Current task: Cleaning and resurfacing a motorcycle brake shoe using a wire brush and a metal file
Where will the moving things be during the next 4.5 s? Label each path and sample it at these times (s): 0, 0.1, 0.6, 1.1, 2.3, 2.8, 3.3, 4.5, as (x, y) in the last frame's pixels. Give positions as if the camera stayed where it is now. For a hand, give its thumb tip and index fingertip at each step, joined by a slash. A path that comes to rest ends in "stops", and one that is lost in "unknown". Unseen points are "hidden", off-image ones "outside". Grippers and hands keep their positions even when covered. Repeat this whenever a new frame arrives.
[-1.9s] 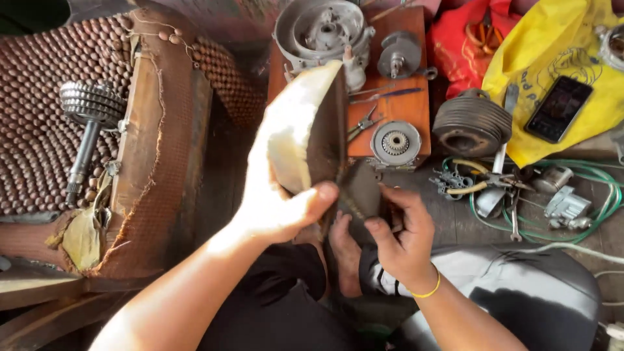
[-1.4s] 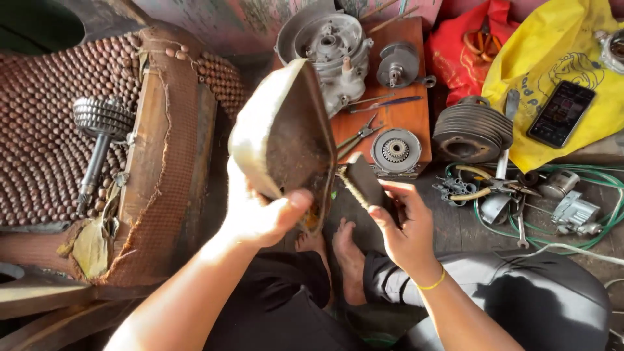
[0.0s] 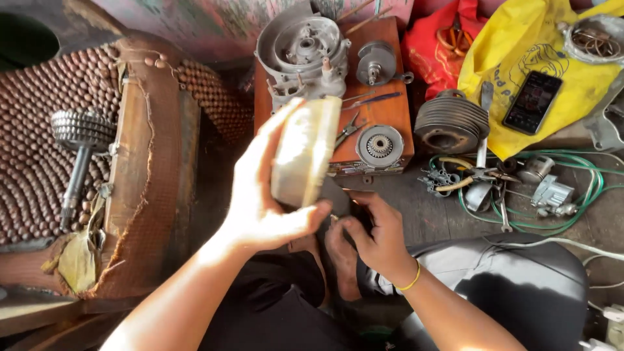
rusty rectangular metal cover: (305, 151) (317, 156) (306, 144) (309, 148) (316, 154) (321, 141) (334, 135) (322, 152)
long flat metal file: (336, 200) (344, 209) (326, 224) (329, 229) (341, 213) (348, 206) (378, 182) (335, 221)
left hand: (326, 208)/(297, 108) (334, 213)/(312, 105) (327, 191)/(308, 104) (334, 182)/(315, 106) (341, 189)/(326, 110) (342, 183)/(321, 97) (344, 187)/(334, 95) (347, 184)/(325, 116)
right hand: (345, 221)/(350, 198) (336, 224)/(343, 205) (341, 244)/(338, 216) (346, 242)/(350, 220) (350, 226)/(351, 214) (356, 217)/(357, 207) (376, 198)/(383, 177) (343, 235)/(349, 221)

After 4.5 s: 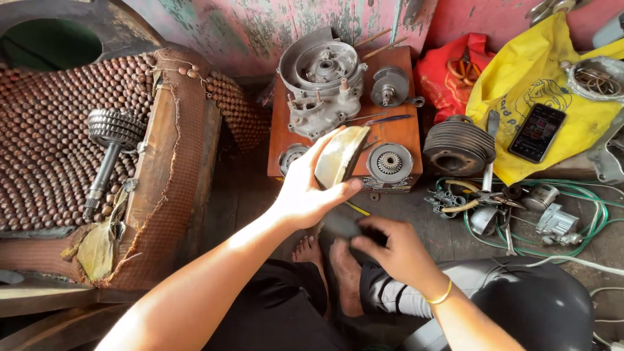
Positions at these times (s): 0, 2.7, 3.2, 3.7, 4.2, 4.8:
rusty rectangular metal cover: (340, 159) (346, 214) (326, 191) (322, 170) (322, 190) (301, 191)
long flat metal file: (346, 227) (368, 244) (354, 196) (351, 205) (357, 232) (334, 220)
left hand: (362, 189)/(345, 127) (364, 192)/(351, 141) (317, 171)/(322, 145) (319, 167)/(308, 132) (322, 171)/(320, 152) (288, 174)/(295, 148)
right hand: (354, 241)/(358, 228) outside/(511, 310) (359, 272)/(379, 212) (382, 253)/(371, 213) (442, 285)/(453, 265) (526, 165)/(548, 148)

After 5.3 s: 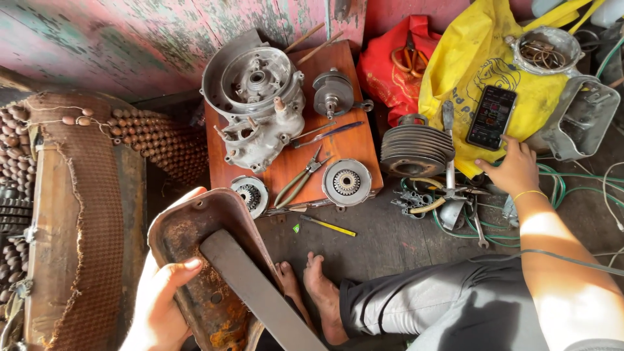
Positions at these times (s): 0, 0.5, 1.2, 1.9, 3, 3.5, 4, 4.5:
rusty rectangular metal cover: (215, 273) (215, 274) (213, 266) (217, 272) (196, 263) stops
long flat metal file: (261, 294) (260, 295) (259, 284) (259, 290) (242, 286) stops
black smartphone: (491, 117) (491, 117) (475, 127) (478, 131) stops
left hand: (191, 269)/(196, 218) (194, 270)/(198, 205) (192, 260)/(199, 210) (332, 266)/(322, 256) (324, 263)/(324, 256) (319, 263)/(324, 258) (323, 264)/(325, 258) (332, 266)/(326, 256)
right hand: (479, 163)/(505, 136) (478, 164)/(506, 137) (453, 155)/(503, 127) (468, 141)/(489, 130) (466, 170)/(482, 135) (467, 172)/(482, 134) (474, 170)/(499, 140) (475, 171)/(500, 136)

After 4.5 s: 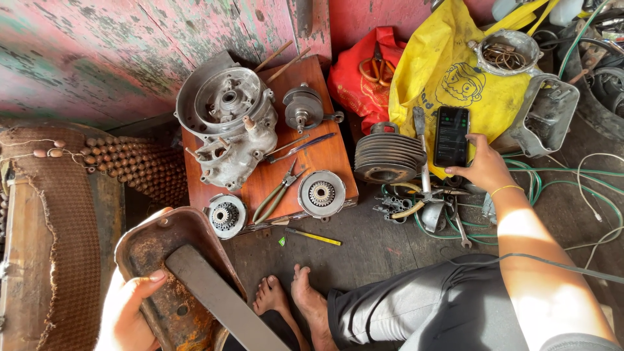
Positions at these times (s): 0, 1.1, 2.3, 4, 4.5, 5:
rusty rectangular metal cover: (179, 283) (190, 276) (185, 269) (187, 272) stops
long flat metal file: (226, 302) (235, 295) stops
left hand: (319, 276)/(312, 266) (317, 275)/(312, 267) (162, 266)/(167, 231) (163, 273)/(168, 237) (315, 275)/(309, 265) (316, 274)/(310, 265)
right hand: (449, 173)/(470, 138) (448, 176)/(464, 136) (445, 174)/(466, 133) (446, 170)/(467, 139) (445, 174)/(454, 139) (446, 174)/(462, 140)

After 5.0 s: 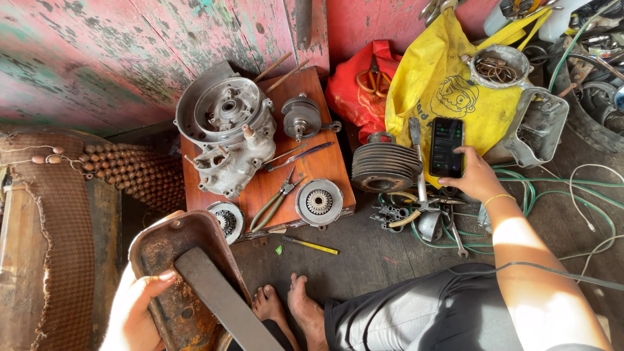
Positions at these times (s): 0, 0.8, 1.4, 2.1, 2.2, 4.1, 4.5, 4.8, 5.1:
rusty rectangular metal cover: (187, 285) (189, 286) (186, 287) (187, 287) (187, 287) (192, 284) (148, 293) (164, 321) outside
long flat metal file: (229, 304) (230, 305) (228, 307) (228, 307) (228, 307) (235, 304) (232, 310) (259, 345) outside
left hand: (314, 286)/(309, 276) (317, 286)/(309, 277) (316, 287)/(309, 277) (316, 287)/(310, 278) (316, 287)/(310, 278) (304, 283)/(308, 275) (112, 290)/(123, 261) (125, 326)/(131, 265) outside
right hand: (443, 184)/(458, 151) (442, 182)/(463, 152) (442, 183)/(462, 139) (438, 173)/(461, 141) (438, 172)/(460, 141) (461, 165)/(488, 143) unknown

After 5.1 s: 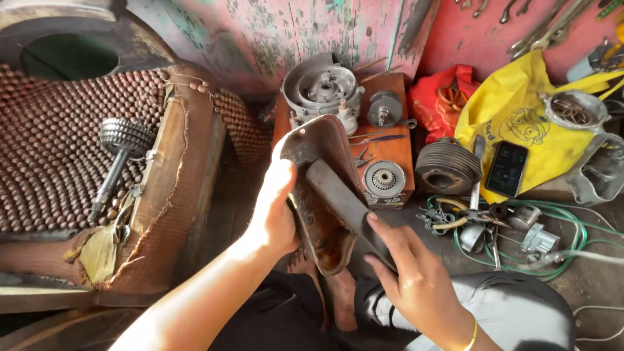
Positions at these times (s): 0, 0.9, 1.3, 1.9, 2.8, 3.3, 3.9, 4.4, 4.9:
rusty rectangular metal cover: (320, 195) (303, 234) (302, 233) (306, 232) (302, 234) (303, 238) (299, 236) (296, 235) (293, 237)
long flat metal file: (351, 210) (349, 240) (348, 252) (355, 230) (352, 233) (338, 251) (344, 231) (329, 255) (333, 236)
left hand: (296, 172)/(316, 133) (310, 185)/(321, 182) (312, 185)/(323, 181) (314, 190)/(325, 183) (313, 203)/(325, 185) (317, 197)/(326, 191) (311, 192)/(318, 187) (307, 189)/(314, 185) (302, 196)/(314, 190)
right hand: (370, 264)/(371, 220) (379, 268)/(362, 240) (380, 270)/(368, 254) (376, 262)/(362, 235) (375, 261)/(363, 234) (369, 267)/(354, 243) (367, 258)/(357, 230) (362, 268)/(346, 241) (358, 261)/(345, 236)

